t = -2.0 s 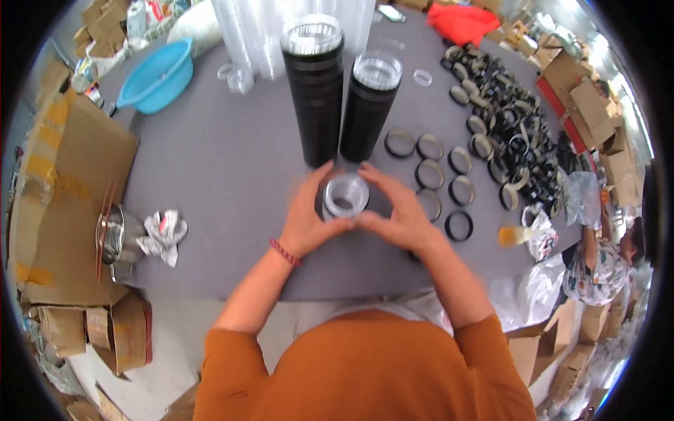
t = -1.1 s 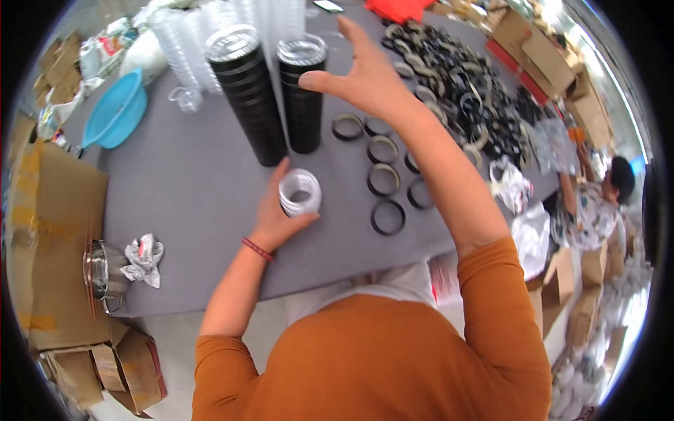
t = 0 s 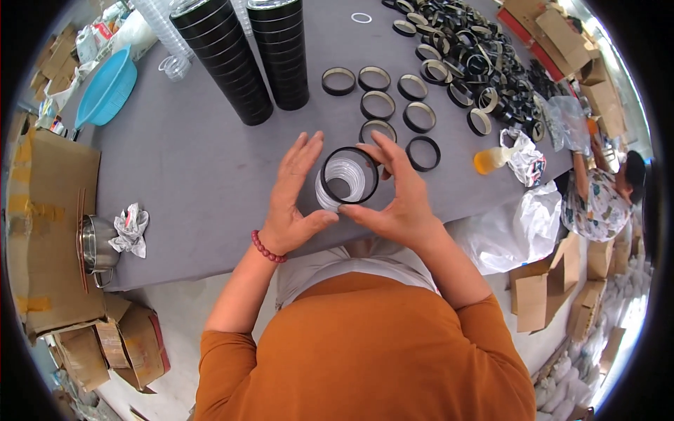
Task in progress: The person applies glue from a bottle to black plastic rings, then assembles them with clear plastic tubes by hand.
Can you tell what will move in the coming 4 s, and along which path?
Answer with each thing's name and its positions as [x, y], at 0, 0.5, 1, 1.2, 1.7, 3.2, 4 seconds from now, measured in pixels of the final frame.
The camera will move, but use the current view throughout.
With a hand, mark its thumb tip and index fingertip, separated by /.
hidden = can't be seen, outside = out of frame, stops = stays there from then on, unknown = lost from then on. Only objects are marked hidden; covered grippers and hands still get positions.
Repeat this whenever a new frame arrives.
black plastic ring: [350, 176] [341, 179] [341, 183] [341, 183] [335, 56] outside outside
black plastic ring: [422, 154] [422, 154] [422, 154] [422, 154] hidden [378, 186] [367, 188]
short clear plastic tube: [343, 180] [340, 180] [341, 180] [341, 179] [342, 47] hidden hidden
short clear plastic tube: hidden hidden hidden hidden [341, 186] [369, 188] [368, 187]
left hand: [339, 220]/[317, 142] [341, 209]/[326, 152] [339, 210]/[329, 159] [342, 210]/[330, 156] [346, 212]/[318, 144] [364, 225]/[338, 148] [363, 214]/[357, 164]
right hand: [350, 209]/[377, 134] [346, 210]/[364, 136] [350, 211]/[353, 155] [353, 208]/[355, 158] [325, 75]/[359, 18] [380, 212]/[414, 146] [371, 217]/[394, 152]

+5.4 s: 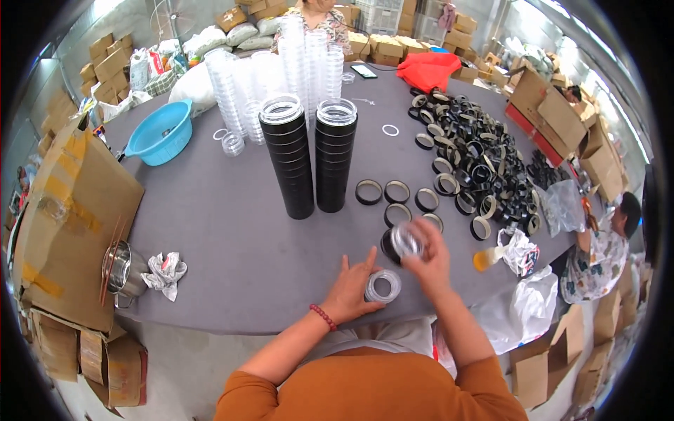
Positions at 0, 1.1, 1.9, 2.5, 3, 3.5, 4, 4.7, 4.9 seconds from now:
black plastic ring: [402, 244] [330, 103] stops
black plastic ring: hidden [395, 243] [385, 286] [384, 285] [384, 286] [383, 287] [384, 282] [352, 238] [352, 238]
black plastic ring: [397, 216] [397, 216] [397, 216] [397, 216] [397, 216] [397, 216] [397, 216] [398, 218] [402, 229]
short clear plastic tube: [409, 239] [329, 98] [329, 98] [329, 98] [329, 98] [329, 98] [329, 98] [329, 98] hidden
short clear plastic tube: [383, 285] [382, 286] [386, 286] [385, 284] [385, 285] [383, 286] [386, 277] [353, 235] [353, 235]
short clear plastic tube: hidden hidden hidden hidden hidden hidden [382, 298] [396, 275] [394, 274]
left hand: [381, 305]/[372, 247] [376, 310]/[372, 251] [379, 309]/[376, 262] [378, 308]/[377, 266] [379, 307]/[377, 266] [376, 305]/[374, 269] [374, 305]/[367, 250] [373, 303]/[371, 266] [374, 302]/[369, 262]
right hand: [396, 259]/[412, 216] [388, 257]/[413, 228] [385, 306]/[402, 263] [383, 306]/[400, 264] [381, 306]/[395, 267] [383, 309]/[394, 268] [379, 293]/[391, 252] [389, 229]/[413, 198] [393, 246]/[416, 210]

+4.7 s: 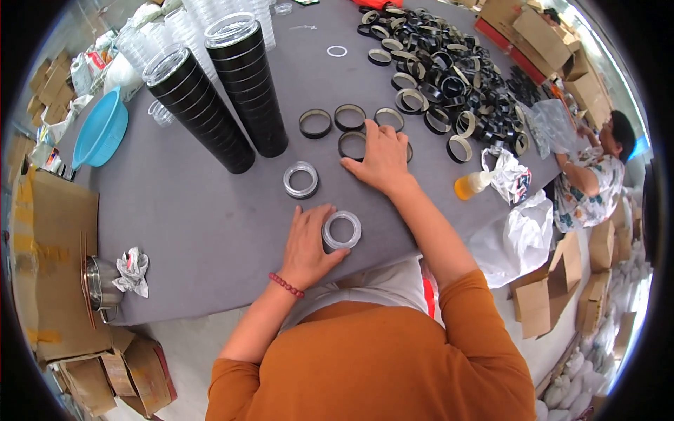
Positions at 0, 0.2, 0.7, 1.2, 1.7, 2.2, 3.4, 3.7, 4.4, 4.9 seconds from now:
black plastic ring: [354, 146] [358, 159] [344, 232] [341, 230] [341, 232] [340, 235] [230, 35] stops
short clear plastic tube: [341, 230] [337, 231] [343, 245] [339, 238] [340, 235] [338, 241] [229, 28] stops
tall stack of clear plastic tubes: hidden hidden hidden hidden hidden hidden [208, 21] [208, 21] [218, 23] [232, 12]
left hand: [342, 250]/[331, 209] [342, 249]/[326, 204] [341, 251]/[328, 205] [338, 248]/[328, 207] [337, 248]/[328, 210] [334, 242]/[325, 206] [196, 133]/[188, 128] [198, 148]/[191, 141] [200, 6]/outside outside
right hand: [348, 160]/[369, 120] [353, 180]/[375, 134] [348, 251]/[357, 194] [346, 250]/[353, 193] [347, 252]/[353, 198] [353, 242]/[351, 201] [291, 70]/[301, 45] [236, 77]/[252, 53] [231, 89]/[245, 67] [249, 80]/[261, 52]

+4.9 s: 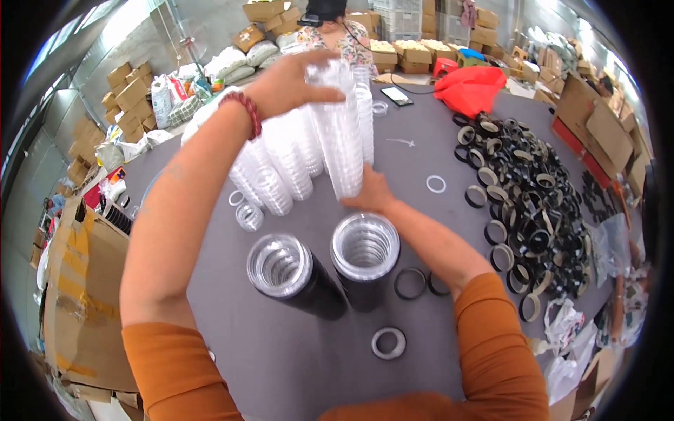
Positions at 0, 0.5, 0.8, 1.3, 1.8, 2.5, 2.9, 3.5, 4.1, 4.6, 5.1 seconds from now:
black plastic ring: [475, 301] [475, 301] [475, 301] [470, 304] [455, 289] [442, 395] [423, 403] [415, 413] [411, 409] [403, 411] [454, 292]
tall stack of clear plastic tubes: [340, 135] [481, 274] outside outside outside outside hidden outside outside outside outside
short clear plastic tube: hidden hidden hidden hidden hidden outside outside outside outside [406, 419] [466, 289]
right hand: [344, 200]/[359, 168] [434, 282]/[454, 222] [391, 387]/[403, 357] [449, 337]/[484, 301] [451, 311]/[479, 284] outside/[510, 383] outside/[481, 385] outside/[460, 394] outside/[438, 399] outside/[444, 399] [471, 314]/[467, 254]

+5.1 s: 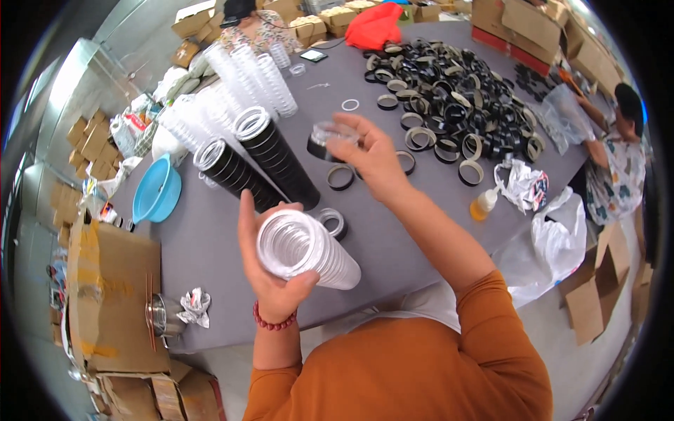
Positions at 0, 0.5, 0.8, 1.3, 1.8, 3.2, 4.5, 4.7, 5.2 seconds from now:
black plastic ring: [331, 143] [328, 218] stops
black plastic ring: [340, 177] [340, 177] [338, 178] [347, 146] [291, 220] [297, 237] [306, 238] stops
tall stack of clear plastic tubes: [311, 255] [319, 249] [316, 251] [305, 252] [301, 271] [304, 283] [316, 283] stops
short clear plastic tube: [335, 136] [320, 220] [321, 222] hidden hidden hidden hidden hidden hidden
short clear plastic tube: [290, 243] [284, 244] [286, 248] [291, 241] [289, 238] [297, 233] [306, 234] stops
left hand: [321, 272]/[247, 192] [309, 278]/[238, 201] [310, 285]/[240, 206] [331, 282]/[257, 193] [268, 282]/[224, 189] [284, 266]/[272, 199] [290, 269]/[274, 200] [307, 269]/[278, 198] [312, 272]/[286, 209]
right hand: [333, 143]/[331, 116] [320, 239]/[317, 205] [333, 202]/[331, 167] [342, 167]/[350, 128] [305, 265]/[301, 147] [308, 271]/[297, 197] [313, 266]/[302, 197] [320, 258]/[301, 195] [330, 252]/[305, 211]

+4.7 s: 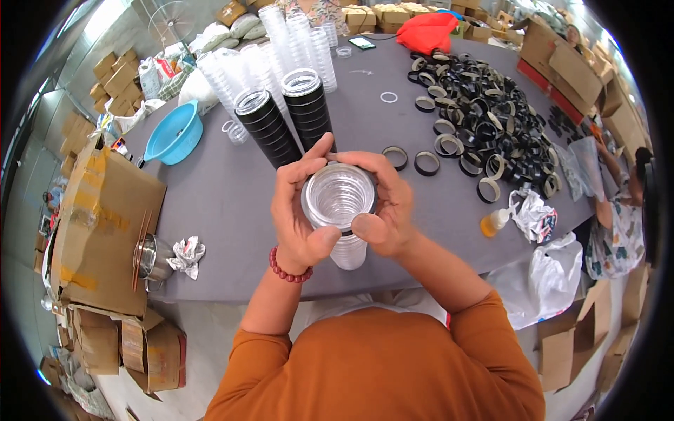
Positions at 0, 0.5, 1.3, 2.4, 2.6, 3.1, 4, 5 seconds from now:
black plastic ring: [339, 200] [336, 206] [347, 168] [358, 183] hidden hidden hidden hidden
black plastic ring: [394, 158] [394, 158] hidden [392, 151] [394, 124] [332, 189] [330, 202] [332, 211]
tall stack of clear plastic tubes: [345, 242] [343, 242] [338, 225] [339, 220] [336, 219] [332, 232] [332, 243] [336, 250]
short clear plastic tube: [338, 197] [335, 201] [352, 159] [356, 180] hidden hidden hidden hidden
left hand: [336, 228]/[318, 155] [339, 233]/[322, 168] [353, 249]/[277, 153] [347, 250]/[314, 176] [353, 243]/[311, 165] [313, 244]/[286, 147] [319, 228]/[315, 158] [352, 246]/[323, 172]
right hand: [347, 222]/[343, 157] [358, 219]/[342, 174] [347, 180]/[348, 120] [383, 165]/[399, 131] [380, 143]/[400, 100] [330, 238]/[345, 122] [328, 249]/[340, 147] [340, 243]/[346, 158]

